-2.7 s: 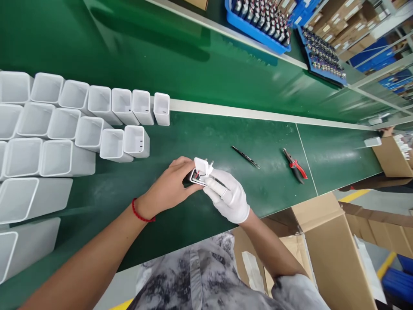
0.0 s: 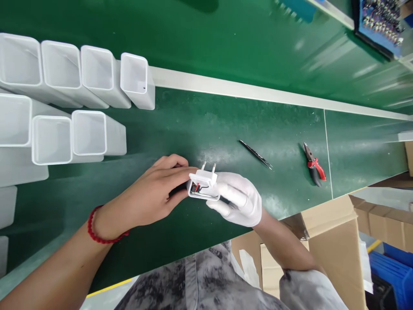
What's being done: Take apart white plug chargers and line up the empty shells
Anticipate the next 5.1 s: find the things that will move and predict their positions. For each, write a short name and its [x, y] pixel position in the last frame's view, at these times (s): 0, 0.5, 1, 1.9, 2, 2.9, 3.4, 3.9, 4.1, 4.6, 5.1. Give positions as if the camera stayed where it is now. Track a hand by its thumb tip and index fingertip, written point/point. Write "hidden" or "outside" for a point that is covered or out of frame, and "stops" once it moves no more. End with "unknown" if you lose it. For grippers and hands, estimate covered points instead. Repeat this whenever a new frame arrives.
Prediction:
white charger with loose plug cap: [203, 186] [217, 172] [219, 172] [220, 173] [218, 175] [188, 182] [222, 204] [309, 274] [302, 308] [211, 183] [205, 191]
red-handled pliers: [314, 164] [314, 164] [314, 164] [314, 164] [314, 164] [315, 163] [314, 163] [306, 189] [298, 194] [318, 206] [242, 202]
left hand: [188, 187]/[202, 178] [193, 188]/[193, 149] [178, 176]/[182, 143] [185, 184]/[189, 148] [187, 186]/[190, 148] [196, 196]/[192, 162] [234, 221]/[232, 180] outside/[312, 239] unknown
right hand: [210, 201]/[211, 181] [222, 187]/[213, 180] unknown

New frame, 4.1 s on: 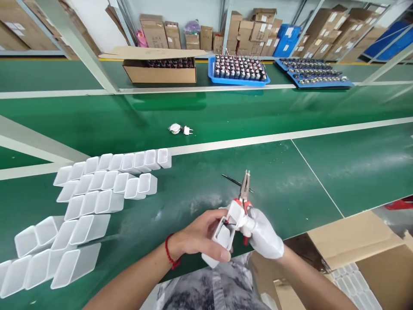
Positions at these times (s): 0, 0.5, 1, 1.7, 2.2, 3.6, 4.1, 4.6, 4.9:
white charger with loose plug cap: [221, 241] [194, 198] [191, 202] [196, 210] [197, 223] [212, 262] [212, 280] [213, 257] [214, 264]
red-handled pliers: [245, 199] [252, 202] [223, 214] [224, 215] [230, 229] hidden [264, 291] [262, 272] [263, 273]
left hand: [230, 262]/[239, 233] [205, 209]/[202, 188] [198, 203]/[198, 187] [195, 210]/[200, 194] [193, 220]/[197, 210] [204, 261]/[207, 253] [199, 279]/[204, 273] [207, 264]/[209, 257] [208, 272]/[211, 260]
right hand: [240, 215]/[246, 233] [243, 221]/[232, 213] [228, 223]/[232, 217] [228, 226]/[235, 221] [236, 232]/[237, 228] unknown

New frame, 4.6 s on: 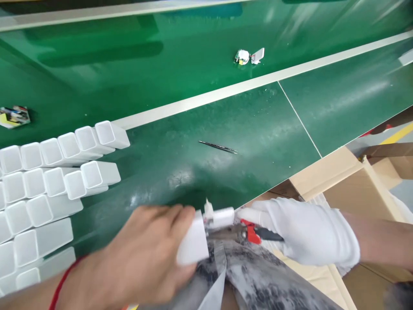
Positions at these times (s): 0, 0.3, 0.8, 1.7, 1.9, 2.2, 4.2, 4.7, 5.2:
white charger with loose plug cap: [194, 239] [196, 245] [185, 201] [161, 175] [157, 175] [168, 142] hidden hidden hidden
red-handled pliers: [248, 232] [249, 234] [234, 186] [273, 120] stops
circuit board with white plug cap: [243, 58] [243, 58] [243, 58] hidden hidden hidden [254, 148] stops
left hand: [187, 249]/[190, 240] [190, 255]/[194, 241] [189, 206]/[181, 200] [172, 175]/[154, 163] [170, 174]/[150, 163] [180, 150]/[161, 135] unknown
right hand: [266, 235]/[249, 226] [268, 237]/[244, 230] [255, 188]/[247, 184] [269, 40]/[284, 38] unknown

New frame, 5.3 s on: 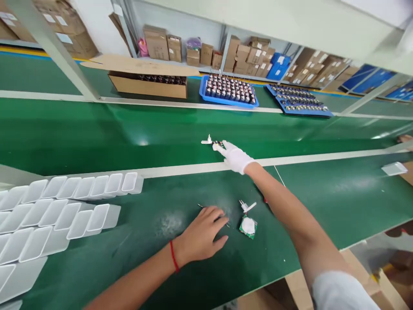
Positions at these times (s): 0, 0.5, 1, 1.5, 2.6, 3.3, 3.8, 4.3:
circuit board with white plug cap: [218, 146] [223, 148] [208, 237] [170, 246] [174, 237] [171, 238] [160, 249] [159, 248]
white charger shell: [132, 183] [132, 183] [148, 202] [165, 241] [160, 244] [163, 245] stops
left hand: [223, 230]/[227, 217] [173, 226]/[177, 214] [145, 219]/[147, 220] [164, 256]/[161, 221] [157, 258]/[162, 225] [160, 255]/[163, 228] [162, 254]/[162, 229] [157, 249]/[161, 231]
right hand: [226, 159]/[217, 145] [222, 148]/[222, 148] [213, 256]/[203, 205] [170, 269]/[190, 207] [187, 248]/[175, 210] [162, 258]/[174, 213] [149, 267]/[177, 208] [157, 259]/[169, 215]

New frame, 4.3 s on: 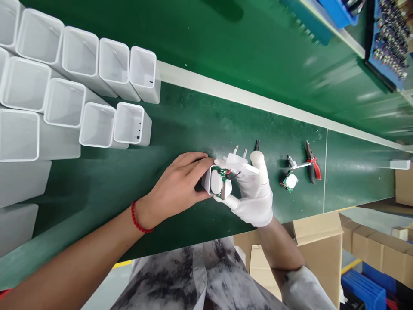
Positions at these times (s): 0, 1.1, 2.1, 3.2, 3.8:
circuit board with white plug cap: [220, 183] [216, 176] [250, 188] [239, 178] [251, 193]
white charger shell: [210, 181] [214, 179] [236, 183] [240, 175] [244, 184]
left hand: [206, 182]/[214, 165] [212, 183]/[218, 166] [214, 177]/[211, 158] [215, 183]/[212, 157] [212, 184]/[217, 164]
right hand: [217, 194]/[253, 150] [210, 199]/[227, 160] [225, 191]/[216, 150] [226, 184]/[216, 155] [224, 185]/[209, 157]

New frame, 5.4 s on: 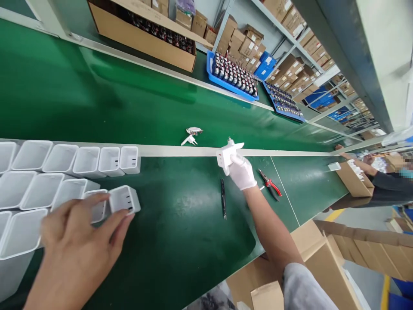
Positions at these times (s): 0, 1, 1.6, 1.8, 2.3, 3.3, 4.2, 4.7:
white charger shell: [125, 201] [177, 231] [188, 219] [186, 219] [182, 225] [188, 225] stops
circuit board with white plug cap: [194, 132] [211, 137] [222, 198] [211, 211] [187, 227] [188, 224] [186, 220] [186, 220]
left hand: [133, 220]/[137, 216] [174, 242]/[173, 214] [188, 229]/[185, 208] [187, 229]/[183, 208] [189, 238]/[182, 204] [188, 232]/[188, 212] [186, 227]/[188, 211] [185, 227]/[188, 210]

